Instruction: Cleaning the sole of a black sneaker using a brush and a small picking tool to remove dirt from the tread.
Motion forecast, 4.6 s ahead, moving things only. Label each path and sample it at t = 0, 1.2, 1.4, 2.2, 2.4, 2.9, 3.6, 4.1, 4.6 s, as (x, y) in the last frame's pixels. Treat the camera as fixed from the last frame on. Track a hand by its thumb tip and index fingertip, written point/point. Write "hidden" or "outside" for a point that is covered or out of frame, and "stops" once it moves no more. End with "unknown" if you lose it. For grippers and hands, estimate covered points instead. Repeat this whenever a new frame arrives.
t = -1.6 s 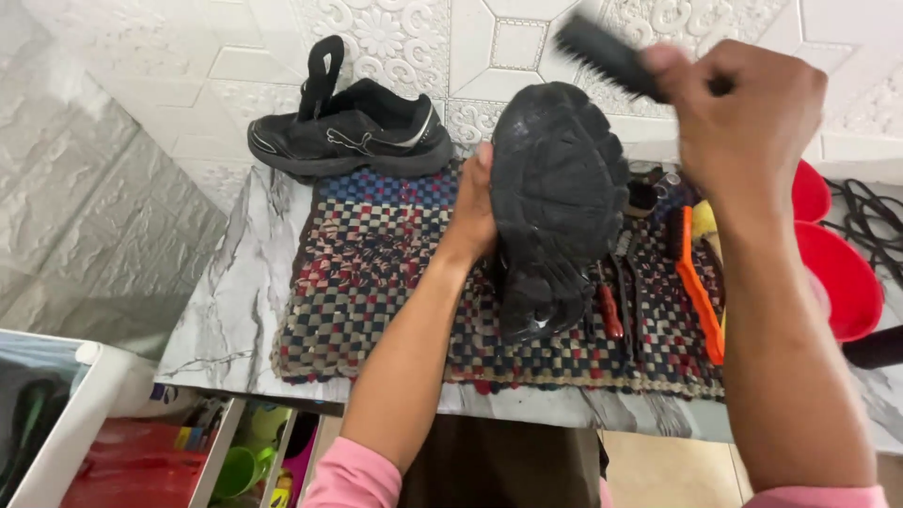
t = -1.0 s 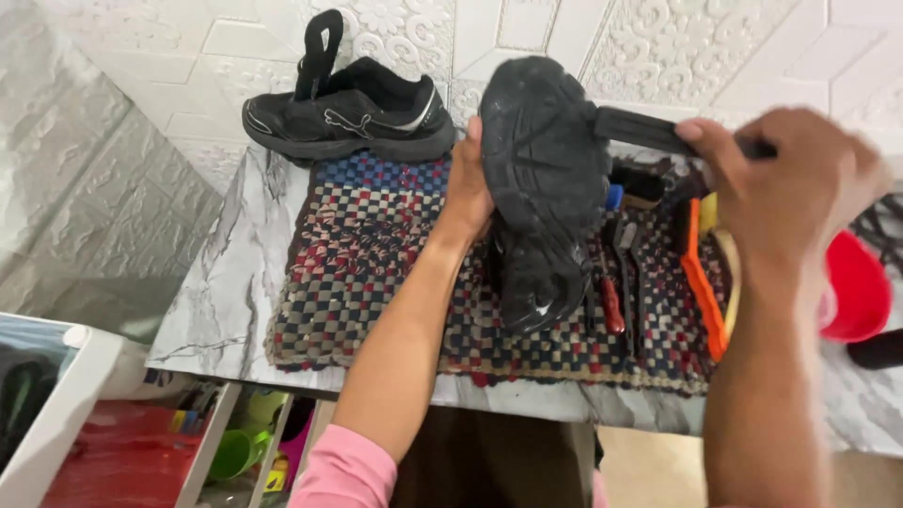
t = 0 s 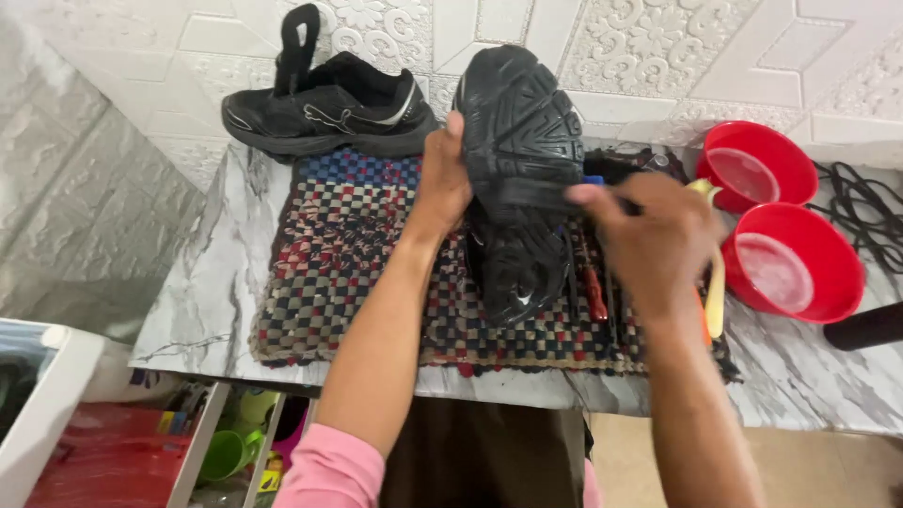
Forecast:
black sneaker: (518, 183) (525, 182) (522, 189) (507, 181) (514, 181) (512, 180) (531, 126) (526, 181) (510, 192)
black long-handled brush: (593, 200) (595, 176) (615, 120) (596, 267) (601, 231) (618, 227) (768, 61) (700, 73) (614, 91)
left hand: (458, 117)/(452, 163) (469, 111)/(462, 163) (466, 117)/(508, 160) (435, 106)/(498, 109) (447, 104)/(459, 158) (452, 101)/(460, 156) (363, 101)/(429, 106) (507, 139)/(498, 77) (488, 102)/(511, 119)
right hand: (569, 188)/(615, 207) (559, 207)/(647, 175) (573, 117)/(657, 134) (567, 281)/(634, 266) (565, 247)/(679, 268) (587, 246)/(671, 243) (676, 85)/(719, 92) (702, 79)/(700, 97) (611, 94)/(609, 80)

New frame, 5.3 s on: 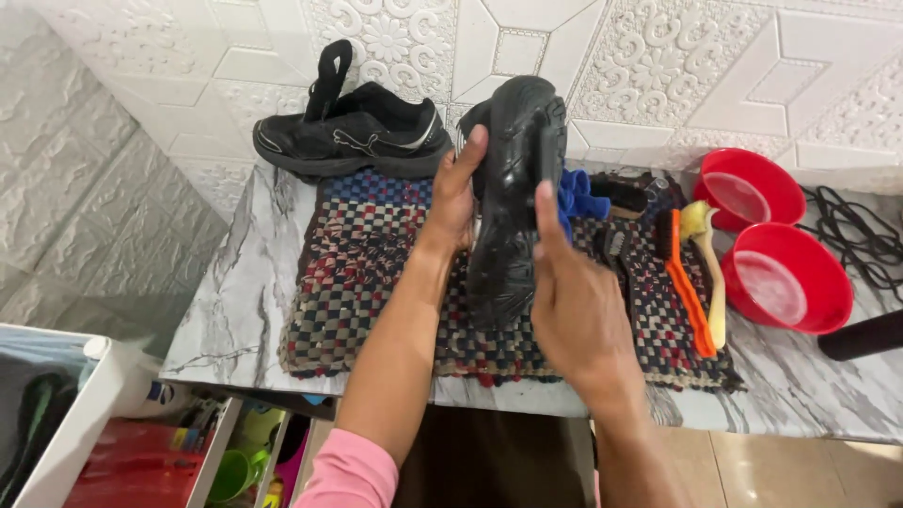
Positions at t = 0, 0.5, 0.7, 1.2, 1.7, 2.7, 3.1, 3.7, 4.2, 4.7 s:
black long-handled brush: (546, 190) (551, 171) (540, 177) (567, 113) (544, 216) (571, 130) (535, 123) (533, 227) (520, 262) (562, 215)
left hand: (485, 124)/(510, 143) (488, 138)/(511, 136) (488, 142)/(520, 138) (497, 151)/(520, 136) (468, 137)/(490, 120) (475, 142)/(500, 129) (491, 145)/(500, 134) (478, 136)/(504, 135) (460, 135)/(491, 129) (468, 141)/(500, 140)
right hand: (549, 256)/(546, 185) (562, 220)/(550, 152) (551, 232)/(552, 169) (558, 177)/(583, 105) (538, 276)/(549, 214) (566, 189)/(573, 130) (547, 178)/(540, 111) (527, 257)/(508, 207) (533, 299)/(513, 254) (549, 262)/(561, 206)

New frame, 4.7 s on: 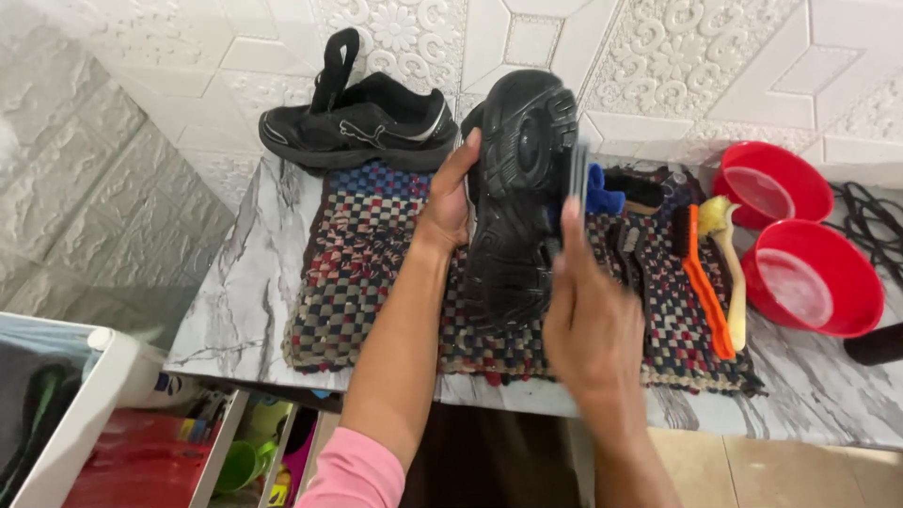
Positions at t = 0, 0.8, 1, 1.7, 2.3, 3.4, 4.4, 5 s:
black long-handled brush: (576, 212) (525, 283) (510, 266) (527, 313) (552, 263) (538, 180) (578, 133) (596, 101)
left hand: (478, 134)/(511, 134) (474, 126)/(501, 116) (488, 130)/(495, 124) (469, 128)/(496, 115) (457, 128)/(489, 114) (501, 134)/(511, 144) (492, 140)/(516, 124) (500, 149)/(519, 130)
right hand: (562, 261)/(574, 203) (525, 337)/(521, 287) (512, 303)/(493, 254) (534, 354)/(528, 301) (531, 329)/(554, 257) (533, 239)/(542, 170) (559, 198)/(579, 126) (602, 162)/(589, 89)

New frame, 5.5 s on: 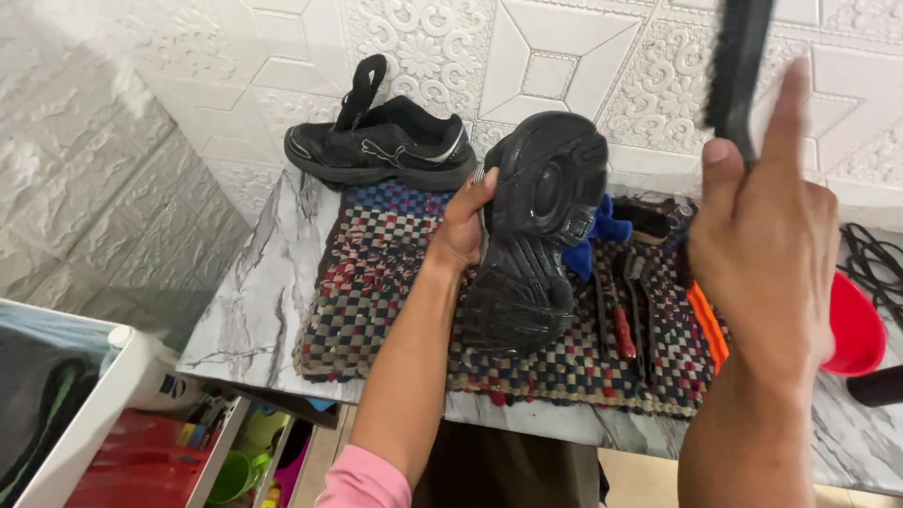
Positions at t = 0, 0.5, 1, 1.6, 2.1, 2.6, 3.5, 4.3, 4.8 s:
black sneaker: (533, 234) (525, 230) (510, 227) (508, 225) (503, 221) (505, 216) (508, 214) (493, 212) (490, 214)
black long-handled brush: (734, 120) (670, 131) (604, 230) (589, 306) (656, 236) (633, 278) (611, 289) (660, 286) (662, 244)
left hand: (500, 173)/(529, 156) (488, 162)/(530, 159) (469, 162)/(501, 142) (461, 156)/(499, 144) (461, 154)/(495, 138) (459, 158)/(483, 138) (466, 152)/(495, 139) (445, 152)/(473, 133) (439, 158)/(465, 136)
right hand: (723, 145)/(808, 66) (616, 140)/(651, 119) (561, 248)/(601, 235) (560, 322)/(595, 292) (625, 235)/(665, 226) (596, 260)/(645, 263) (584, 271)/(608, 287) (636, 267)/(672, 286) (641, 234)/(674, 246)

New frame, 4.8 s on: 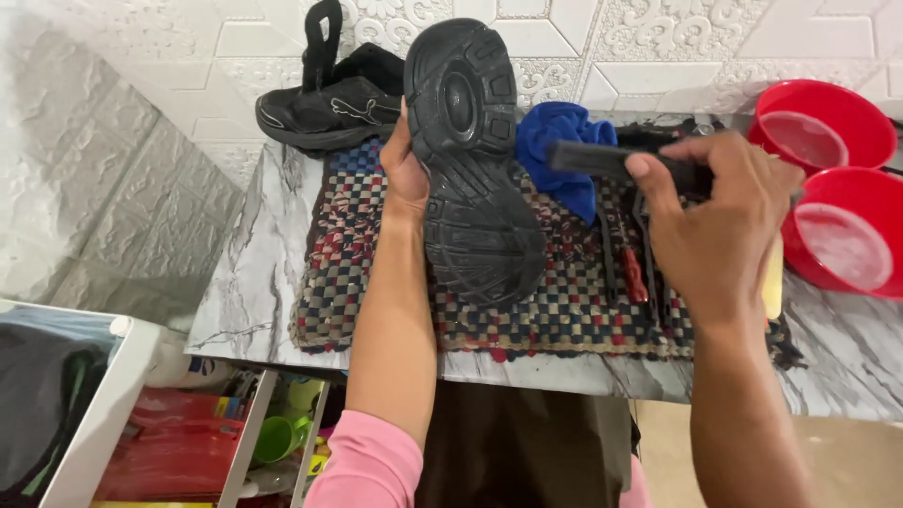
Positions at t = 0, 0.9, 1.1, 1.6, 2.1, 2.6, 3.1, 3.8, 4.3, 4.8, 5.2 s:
black sneaker: (470, 161) (485, 161) (473, 161) (493, 156) (492, 153) (496, 159) (493, 158) (492, 155) (498, 155) (508, 153) (506, 154)
black long-handled brush: (660, 169) (571, 190) (626, 153) (592, 153) (514, 202) (595, 193) (691, 224) (646, 241) stops
red-handled picking tool: (629, 261) (629, 261) (629, 261) (629, 261) (629, 261) (629, 261) (629, 261) (629, 244) (394, 236) (316, 209) (286, 213)
left hand: (404, 105)/(430, 75) (425, 103)/(458, 86) (407, 102)/(442, 81) (435, 94)/(461, 76) (444, 93)/(477, 94) (441, 90)/(467, 77) (440, 89)/(465, 72) (434, 91)/(462, 70) (452, 90)/(466, 124) (450, 93)/(443, 104) (457, 91)/(461, 97)
right hand: (632, 160)/(673, 169) (542, 208)/(583, 172) (597, 154)/(643, 134) (574, 157)/(630, 140) (494, 199)/(561, 183) (595, 192)/(611, 186) (697, 256)/(712, 248) (616, 259)/(637, 261) (586, 263)/(583, 255) (556, 244)/(556, 223) (547, 243)/(541, 228)

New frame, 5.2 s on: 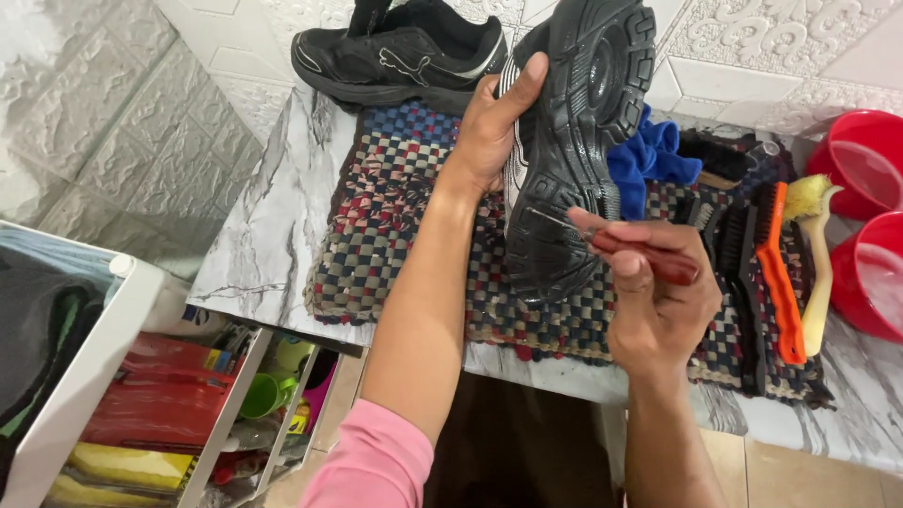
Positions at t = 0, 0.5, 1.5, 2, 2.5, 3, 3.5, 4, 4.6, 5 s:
black sneaker: (571, 145) (570, 148) (558, 153) (551, 150) (554, 151) stops
red-handled picking tool: (614, 244) (648, 260) (707, 258) (640, 294) (628, 297) (625, 298) (626, 302) (667, 269) (629, 293) (669, 301)
left hand: (539, 65)/(529, 73) (535, 67)/(522, 70) (515, 64)/(545, 45) (504, 65)/(524, 50) (508, 62)/(539, 53) (509, 62)/(539, 44) (509, 63)/(533, 43) (520, 63)/(551, 55) (513, 64)/(542, 50) (518, 62)/(551, 53)
right hand: (628, 257)/(613, 236) (660, 271)/(663, 248) (709, 264)/(717, 248) (634, 291)/(641, 281) (621, 297)/(634, 281) (619, 295)/(632, 284) (626, 311)/(637, 297) (664, 259)/(667, 248) (620, 326)/(626, 289) (672, 331)/(678, 297)

